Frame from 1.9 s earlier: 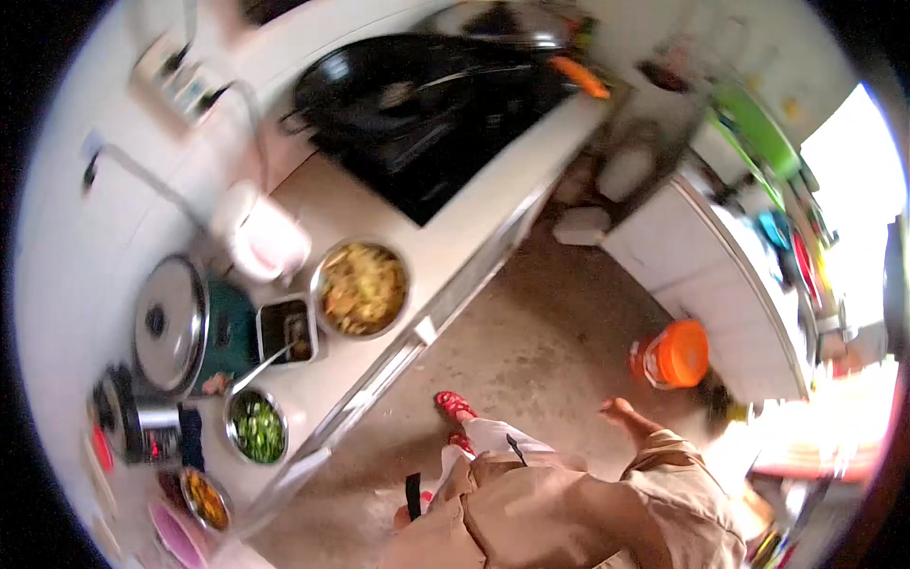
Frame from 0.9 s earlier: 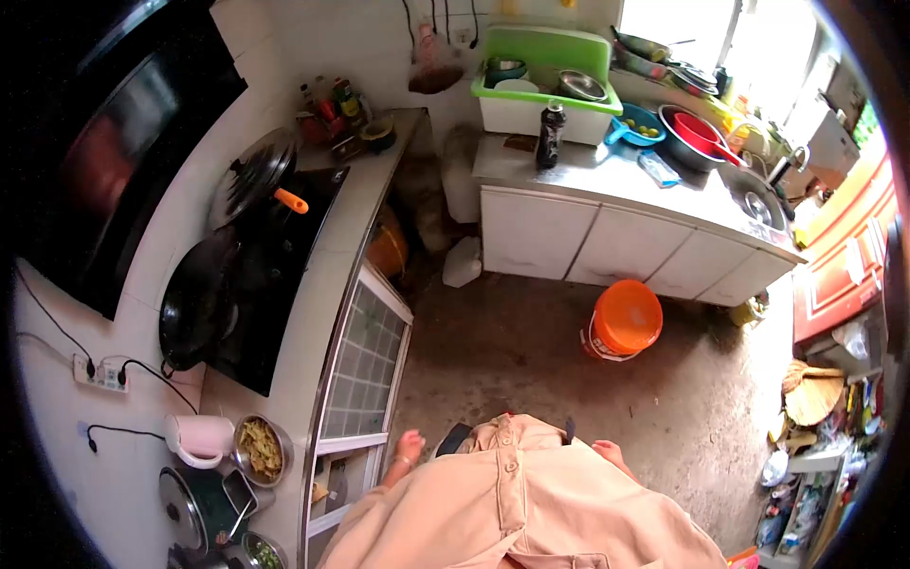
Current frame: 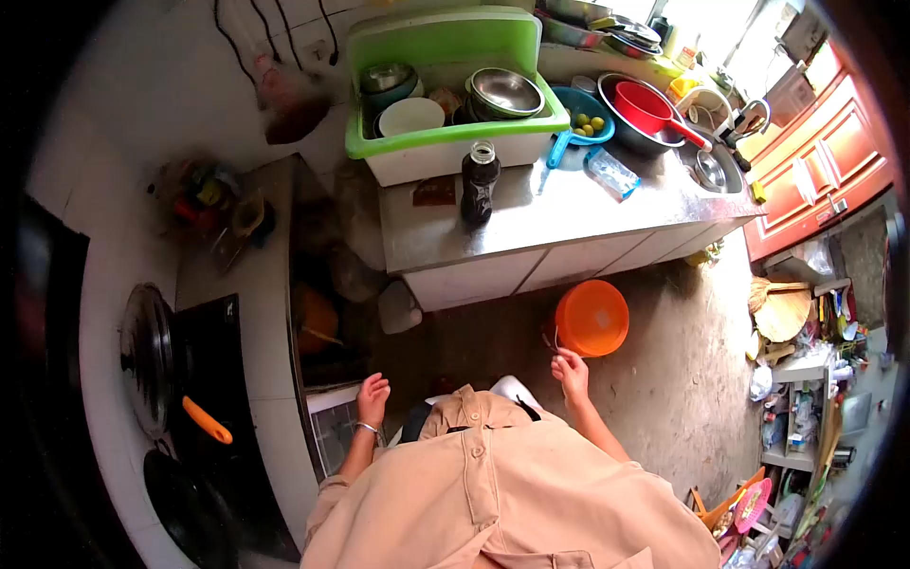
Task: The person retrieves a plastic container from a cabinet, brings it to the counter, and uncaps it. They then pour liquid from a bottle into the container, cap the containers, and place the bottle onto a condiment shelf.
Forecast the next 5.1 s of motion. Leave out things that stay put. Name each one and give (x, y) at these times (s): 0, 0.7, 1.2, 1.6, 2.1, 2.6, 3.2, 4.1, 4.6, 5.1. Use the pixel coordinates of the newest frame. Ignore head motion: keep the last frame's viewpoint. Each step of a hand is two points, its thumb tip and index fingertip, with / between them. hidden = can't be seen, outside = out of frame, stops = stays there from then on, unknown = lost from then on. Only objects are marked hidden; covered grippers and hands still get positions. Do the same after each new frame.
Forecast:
translucent white bottle cap: hidden hidden (513, 190) (494, 213) (453, 169) (486, 143) (491, 144) (489, 143) (488, 144) (478, 154)
left hand: (388, 387)/(380, 374) (398, 357)/(386, 347) (410, 295)/(401, 282) (483, 213)/(481, 196) (466, 183)/(454, 158) (493, 157)/(496, 131) (489, 163)/(509, 136) (496, 159)/(493, 119) (488, 158)/(497, 133) (500, 154)/(488, 143)
right hand: (558, 357)/(559, 350) (498, 182)/(499, 171) (509, 185)/(513, 184) (507, 208)/(510, 209) (501, 202)/(523, 163) (478, 204)/(491, 164) (473, 197)/(483, 168) (476, 196)/(484, 169) (474, 199)/(482, 171) (465, 201)/(476, 172)

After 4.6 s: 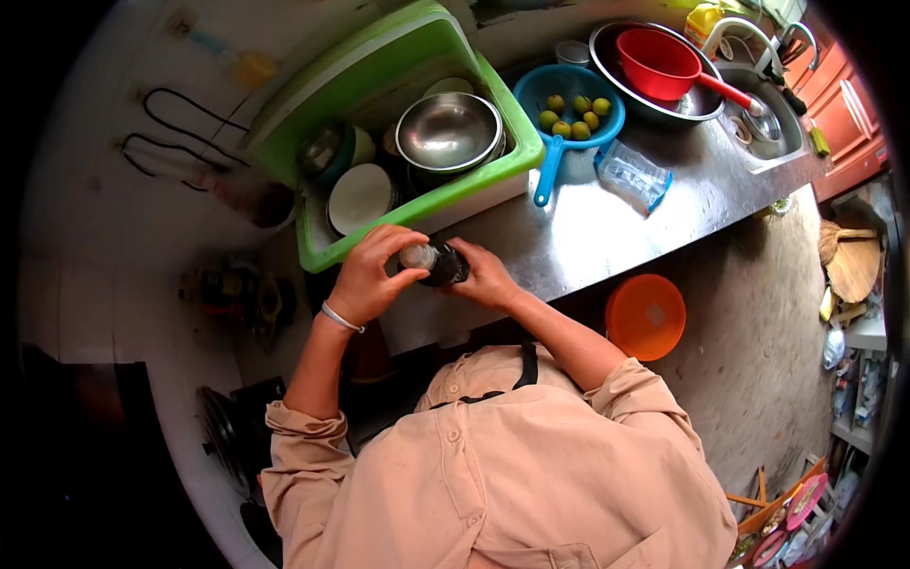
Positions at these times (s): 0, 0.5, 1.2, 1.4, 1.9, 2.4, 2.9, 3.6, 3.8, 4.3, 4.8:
dark sauce bottle: (444, 263) (446, 266) (447, 257) (451, 256) (444, 280) (276, 349) (181, 325) (182, 306) (191, 306) (202, 304) (217, 298)
translucent white bottle cap: (415, 256) (418, 256) (423, 253) (437, 247) (435, 249) (241, 324) (150, 310) (159, 298) (166, 302) (187, 301) (203, 292)
left hand: (421, 274)/(422, 237) (447, 244)/(427, 237) (451, 250)/(431, 244) (459, 271)/(415, 232) (400, 413)/(387, 405) (427, 478)/(427, 476) (453, 490)/(450, 490) (431, 467)/(432, 468) (430, 466)/(430, 467) (430, 462)/(431, 463) (443, 462)/(444, 463)
right hand: (441, 289)/(446, 248) (436, 288)/(440, 249) (442, 288)/(435, 255) (448, 284)/(438, 238) (433, 310)/(430, 275) (273, 375)/(258, 347) (175, 339)/(171, 320) (176, 319)/(167, 298) (182, 318)/(170, 296) (198, 318)/(196, 296) (211, 301)/(202, 286)

